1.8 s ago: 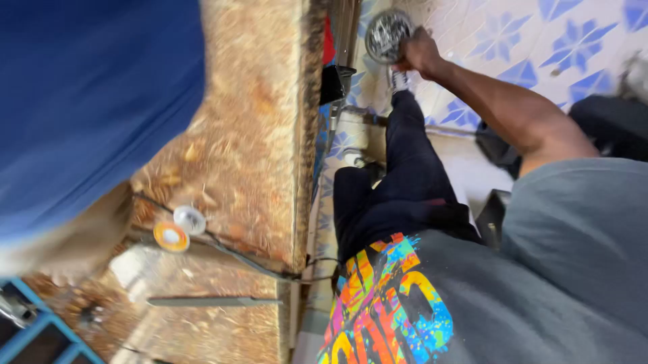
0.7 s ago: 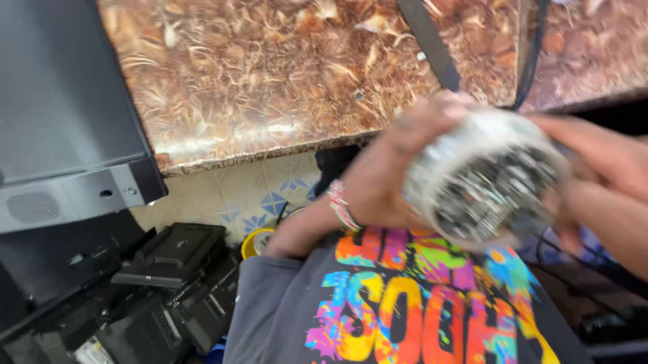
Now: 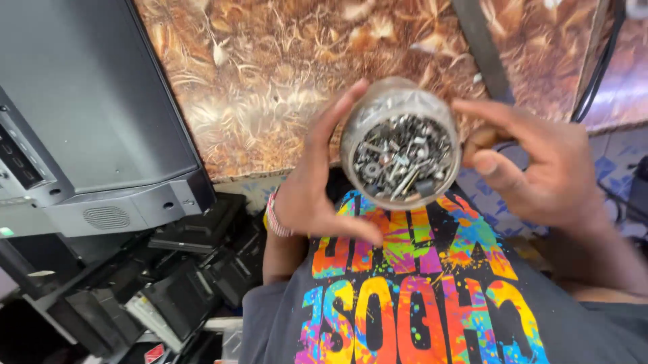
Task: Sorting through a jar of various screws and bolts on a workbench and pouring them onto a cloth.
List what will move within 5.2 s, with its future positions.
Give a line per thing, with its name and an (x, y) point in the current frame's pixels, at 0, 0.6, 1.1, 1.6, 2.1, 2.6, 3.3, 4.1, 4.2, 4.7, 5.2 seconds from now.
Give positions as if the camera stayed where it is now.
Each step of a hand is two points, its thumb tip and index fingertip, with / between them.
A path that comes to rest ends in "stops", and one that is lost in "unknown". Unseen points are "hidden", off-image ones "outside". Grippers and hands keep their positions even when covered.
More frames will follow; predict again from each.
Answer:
small dark metal screw: hidden hidden hidden hidden hidden hidden hidden (476, 176) (489, 176) (497, 149) hidden
left hand: (379, 249)/(348, 101) (373, 163)/(373, 160) (397, 211)/(374, 137) (392, 206)/(374, 134) (389, 206)/(371, 133) (380, 205)/(367, 128) (389, 203)/(359, 119) (390, 205)/(355, 121) (393, 208)/(355, 125) (393, 210)/(360, 128) (396, 206)/(362, 128)
right hand: (475, 160)/(459, 106) (529, 170)/(493, 149) (438, 226)/(409, 158) (403, 179)/(387, 189) (371, 173)/(402, 194) (356, 174)/(390, 190) (371, 166)/(382, 174) (478, 187)/(467, 175) (505, 179)/(484, 156) (507, 155)/(509, 151) (535, 33)/(545, 34)

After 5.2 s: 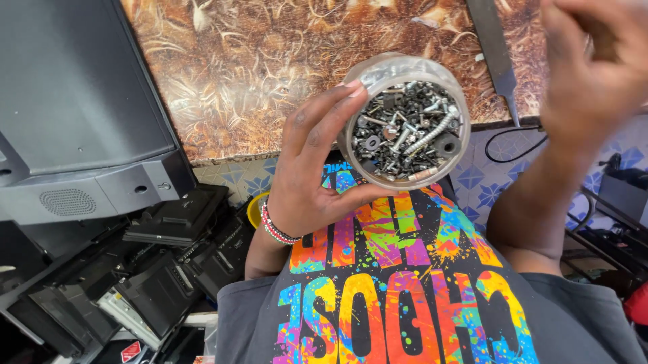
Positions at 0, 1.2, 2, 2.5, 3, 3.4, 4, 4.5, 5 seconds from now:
small silver screw: hidden hidden hidden hidden hidden (422, 158) (486, 44) outside outside
left hand: (394, 191)/(359, 100) (427, 164)/(404, 147) (413, 174)/(404, 153) (409, 139)/(405, 132) (435, 169)/(409, 135) (399, 164)/(408, 136) (418, 180)/(420, 137) (410, 183)/(411, 141) (413, 198)/(414, 150)
right hand: (548, 3)/(559, 4) (524, 87)/(510, 76) (442, 175)/(436, 135) (460, 188)/(443, 155) (406, 143)/(430, 145) (424, 152)/(439, 142) outside/(591, 58) outside (555, 27)/(540, 19)

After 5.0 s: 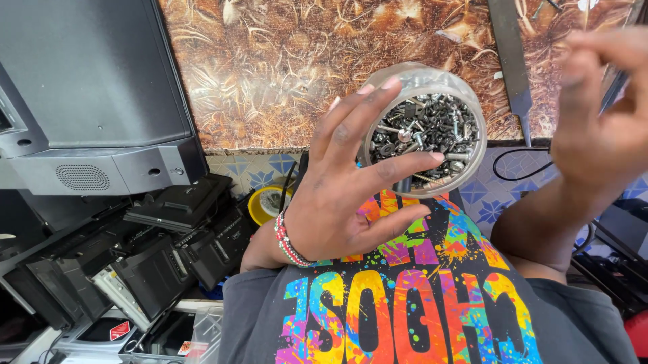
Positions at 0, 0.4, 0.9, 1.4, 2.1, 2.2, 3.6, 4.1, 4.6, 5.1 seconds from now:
short silver screw: hidden hidden hidden hidden hidden hidden (458, 129) (458, 131) (457, 132) (434, 147)
left hand: (428, 206)/(435, 160) (421, 196)/(411, 124) (415, 196)/(409, 130) (417, 196)/(412, 142) (422, 194)/(417, 133) (423, 192)/(418, 135) (427, 191)/(424, 131) (431, 186)/(425, 113) (389, 173)/(374, 107) (421, 161)/(420, 145)
right hand: (584, 55)/(570, 45) (436, 161)/(452, 122) (452, 169)/(463, 119) (483, 171)/(494, 135) (491, 124)/(491, 123) (559, 117)/(565, 112) (468, 124)/(477, 117) (468, 131)/(474, 123) (468, 135)/(475, 128) (449, 153)/(457, 135)

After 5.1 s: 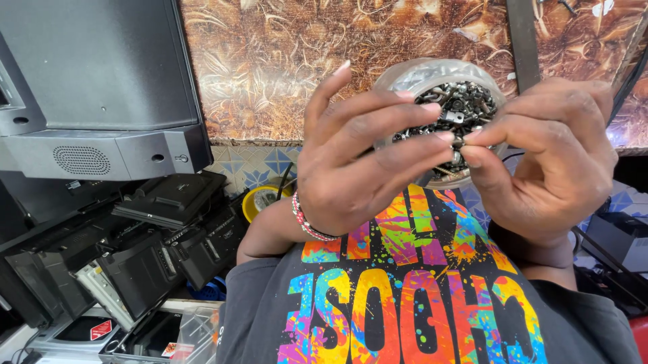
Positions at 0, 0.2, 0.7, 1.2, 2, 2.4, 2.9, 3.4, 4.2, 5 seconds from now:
short silver screw: (458, 142) (377, 128) hidden hidden hidden hidden hidden hidden hidden hidden
left hand: (444, 154)/(446, 138) (366, 134)/(363, 123) (330, 104)/(329, 108) (347, 106)/(346, 109) stops
right hand: (473, 147)/(478, 132) (489, 154)/(479, 117) (458, 140)/(440, 123) (451, 149)/(440, 138) (469, 123)/(477, 112) (517, 130)/(509, 105) (504, 126)/(511, 105) (521, 175)/(507, 144) (503, 162)/(522, 111) (462, 134)/(467, 97)

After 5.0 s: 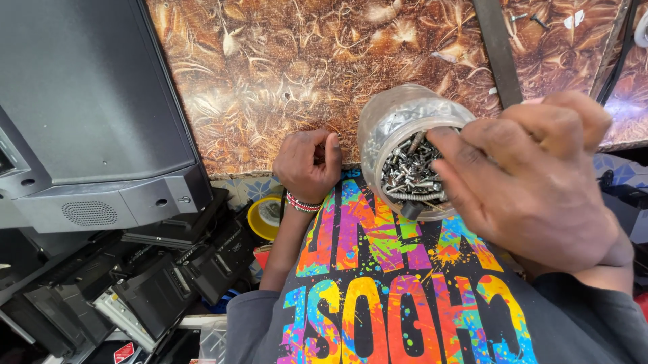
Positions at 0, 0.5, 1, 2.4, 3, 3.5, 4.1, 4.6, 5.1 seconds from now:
thin brassy screw: hidden hidden hidden hidden hidden hidden (557, 60) (569, 46) (566, 56)
left hand: (333, 137)/(331, 141) (333, 135)/(331, 139) (333, 136)/(331, 138) (334, 136)/(331, 139) (330, 136)/(329, 136) (332, 136)/(330, 139) (331, 139)/(327, 144) (337, 129)/(332, 129) (335, 125)/(331, 127)
right hand: (432, 163)/(432, 130) (436, 151)/(437, 128) (428, 138)/(434, 128) (490, 164)/(471, 140) (459, 163)/(466, 142) (471, 158)/(478, 130) (569, 60)/(571, 61) (576, 63)/(576, 42) (570, 73)/(574, 51)

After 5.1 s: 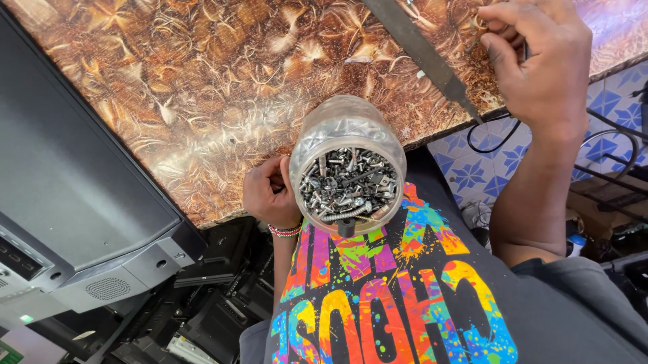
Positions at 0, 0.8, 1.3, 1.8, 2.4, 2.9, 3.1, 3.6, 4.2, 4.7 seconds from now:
left hand: (283, 156)/(282, 158) (257, 174)/(255, 171) (260, 187)/(262, 176) (254, 175)/(259, 164) (257, 168)/(258, 157) stops
right hand: (491, 34)/(483, 14) (453, 33)/(470, 31) (462, 33)/(470, 31) (445, 157)/(428, 133) (354, 159)/(333, 170) (344, 209)/(329, 191) (363, 174)/(343, 169) (371, 188)/(343, 179) (359, 203)/(337, 195) (396, 189)/(368, 183)

